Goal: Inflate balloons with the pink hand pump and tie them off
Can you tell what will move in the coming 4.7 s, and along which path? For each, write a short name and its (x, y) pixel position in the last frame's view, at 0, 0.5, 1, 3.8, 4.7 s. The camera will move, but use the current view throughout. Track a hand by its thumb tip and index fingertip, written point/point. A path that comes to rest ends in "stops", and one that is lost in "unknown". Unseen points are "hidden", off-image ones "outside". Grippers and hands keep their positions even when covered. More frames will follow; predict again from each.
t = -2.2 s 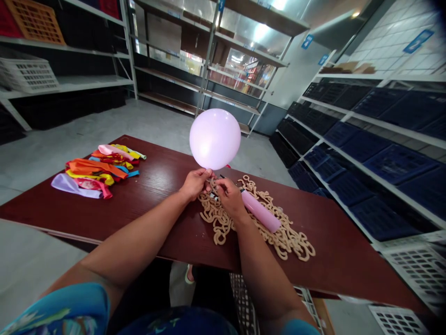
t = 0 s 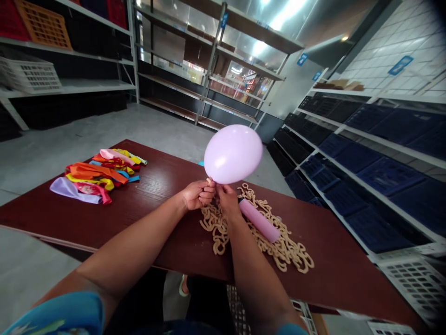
lavender inflated balloon: (233, 154) (218, 161) (221, 163) (213, 166) (212, 161)
beige string tie: (209, 181) (206, 182) (212, 184) (222, 191) (217, 183)
left hand: (215, 182)/(210, 186) (206, 177)/(205, 187) (211, 184)/(213, 191) (224, 191)/(218, 199) (216, 190)/(209, 196)
right hand: (217, 184)/(213, 186) (211, 190)/(208, 191) (215, 186)/(215, 185) (229, 182)/(228, 184) unknown

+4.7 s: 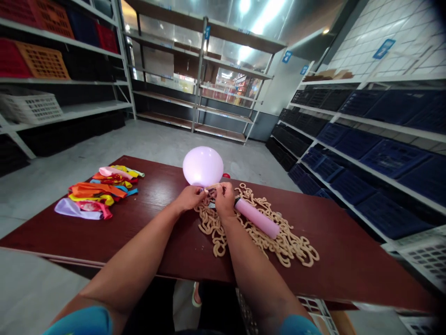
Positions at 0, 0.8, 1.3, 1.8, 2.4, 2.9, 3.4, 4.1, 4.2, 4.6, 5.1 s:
lavender inflated balloon: (203, 167) (216, 153) (223, 166) hidden hidden hidden hidden hidden hidden hidden hidden
light pink balloon: (107, 171) (107, 171) (107, 171) (118, 166) (130, 159) (195, 203) (203, 192) (169, 181) stops
pink hand pump: (254, 215) (254, 215) (254, 215) (254, 215) (254, 215) (254, 215) (254, 215) (254, 215) (246, 210) (238, 211) (229, 214)
beige string tie: (210, 187) (209, 167) (219, 174) hidden hidden hidden hidden hidden hidden hidden hidden
left hand: (211, 193)/(205, 201) (212, 170)/(208, 177) (188, 173)/(183, 166) (128, 175)/(128, 172) (133, 162)/(128, 162) (202, 195)/(198, 194) (197, 177)/(208, 192) (185, 176)/(184, 177) (187, 179)/(184, 177) (188, 180)/(185, 176) (190, 182)/(187, 176)

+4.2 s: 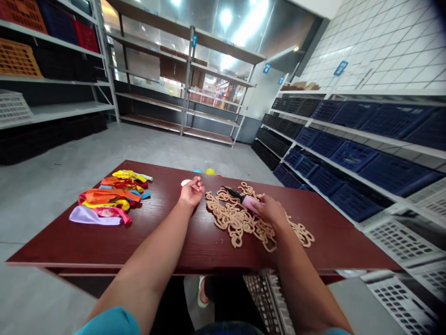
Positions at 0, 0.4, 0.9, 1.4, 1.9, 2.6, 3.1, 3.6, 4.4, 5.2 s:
light pink balloon: (185, 183) (185, 183) (186, 184) (184, 185) (176, 182) (177, 179) (193, 132) (220, 108) (193, 79) (182, 69)
pink hand pump: (254, 205) (249, 206) (241, 209) (234, 205) (215, 195) (211, 194) (224, 183) (230, 181) stops
left hand: (198, 180)/(197, 178) (198, 182)/(196, 178) (201, 183)/(198, 177) (202, 182)/(196, 177) (181, 172)/(188, 172) (186, 169)/(193, 169) (203, 127)/(201, 138) (226, 126)/(222, 139) (215, 103)/(205, 119) (206, 103)/(198, 115)
right hand: (253, 202)/(259, 201) (256, 217)/(258, 205) (251, 221)/(253, 207) (243, 214)/(245, 203) (223, 207)/(226, 195) (219, 205)/(225, 195) (225, 196)/(231, 188) stops

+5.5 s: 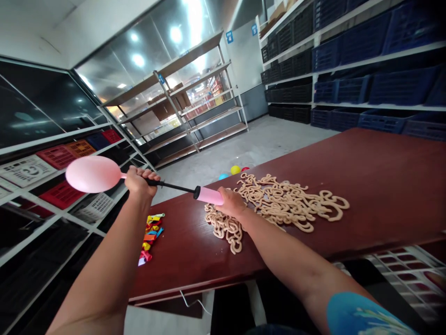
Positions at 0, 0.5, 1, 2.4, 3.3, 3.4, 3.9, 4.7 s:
light pink balloon: (93, 174) (129, 186) (111, 189) (149, 200) (148, 203) (153, 208) (96, 193) (136, 194)
pink hand pump: (209, 195) (206, 198) (221, 188) (217, 192) stops
left hand: (136, 165)/(137, 176) (164, 176)/(167, 186) (150, 172)/(152, 182) (179, 184)/(182, 191) (178, 187)/(182, 194) (181, 188)/(185, 194) (144, 178)/(147, 186) (167, 181)/(172, 186)
right hand: (217, 204)/(219, 195) (217, 204)/(217, 194) (229, 193)/(230, 184) (227, 196)/(226, 188) (230, 195)/(229, 187) stops

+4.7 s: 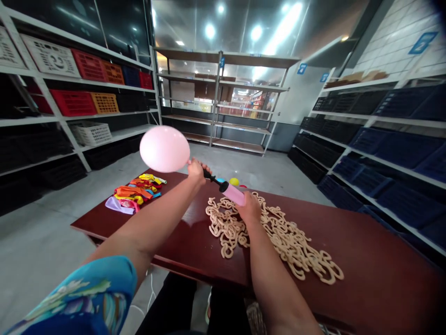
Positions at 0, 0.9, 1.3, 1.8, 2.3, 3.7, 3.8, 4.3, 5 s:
light pink balloon: (164, 149) (166, 168) (137, 134) (166, 169) (133, 131) (168, 169) (166, 175) (130, 135) (152, 166)
left hand: (196, 156)/(198, 163) (200, 161)/(202, 170) (180, 140)/(182, 150) (201, 165)/(203, 173) (178, 142)/(179, 152) (203, 166)/(205, 175) (201, 166)/(203, 174) (176, 143)/(176, 152) (193, 162)/(193, 169)

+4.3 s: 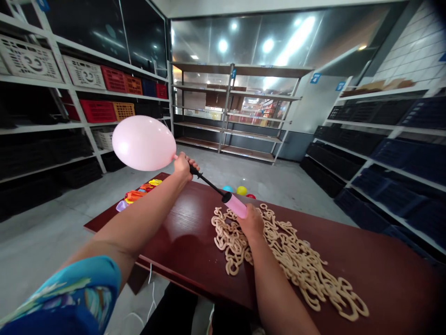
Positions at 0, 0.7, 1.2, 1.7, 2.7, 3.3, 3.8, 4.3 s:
light pink balloon: (144, 143) (162, 173) (157, 155) (163, 166) (169, 187) (184, 175) (219, 178) (249, 182)
pink hand pump: (236, 205) (233, 206) (235, 206) (233, 206) (231, 208) (271, 236) (265, 235) (265, 235)
left hand: (185, 151)/(185, 160) (201, 171)/(200, 177) (196, 163)/(196, 171) (201, 170)/(201, 177) (205, 183)/(207, 188) (207, 191)/(210, 198) (216, 205)/(216, 198) (223, 207)/(220, 206)
right hand: (241, 214)/(245, 208) (242, 215)/(244, 209) (241, 216)/(245, 210) (241, 215)/(244, 209) (231, 214)/(238, 197) (254, 223)/(253, 215) (217, 211)/(221, 203) (220, 203)/(219, 199)

